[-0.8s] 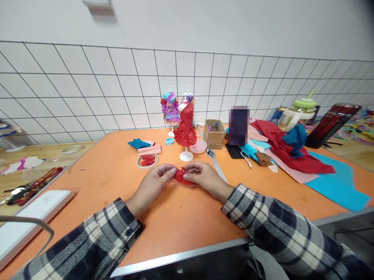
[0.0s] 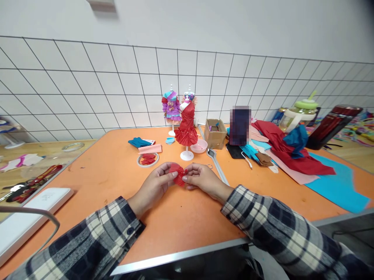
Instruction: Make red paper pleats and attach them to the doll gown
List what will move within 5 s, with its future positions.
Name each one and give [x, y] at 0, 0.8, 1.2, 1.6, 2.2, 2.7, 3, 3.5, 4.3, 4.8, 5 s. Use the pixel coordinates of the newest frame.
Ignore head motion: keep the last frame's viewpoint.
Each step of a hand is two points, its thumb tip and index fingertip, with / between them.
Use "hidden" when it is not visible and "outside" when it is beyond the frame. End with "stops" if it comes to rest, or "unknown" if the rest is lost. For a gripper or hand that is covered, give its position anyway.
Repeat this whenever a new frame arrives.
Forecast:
red pleated paper piece: [178, 173] [180, 176] [184, 180] [184, 182] [182, 186] [180, 176] [179, 170] [180, 169] [180, 177] [185, 178] [185, 178]
left hand: [180, 174]/[179, 171] [176, 173]/[180, 173] [184, 176]/[182, 177] [183, 175]/[181, 175] [184, 178]/[184, 179] [179, 168]/[179, 169] [175, 164]/[177, 165] [174, 164]/[177, 165] [179, 169]/[182, 168] [185, 178]/[186, 172] [185, 178]/[186, 171]
right hand: [180, 180]/[184, 172] [186, 176]/[184, 175] [185, 174]/[185, 173] [184, 178]/[183, 177] [182, 181]/[187, 175] [182, 175]/[183, 174] [180, 178]/[181, 170] [177, 178]/[176, 173] [185, 175]/[183, 165] [186, 171]/[185, 171] [185, 171]/[184, 170]

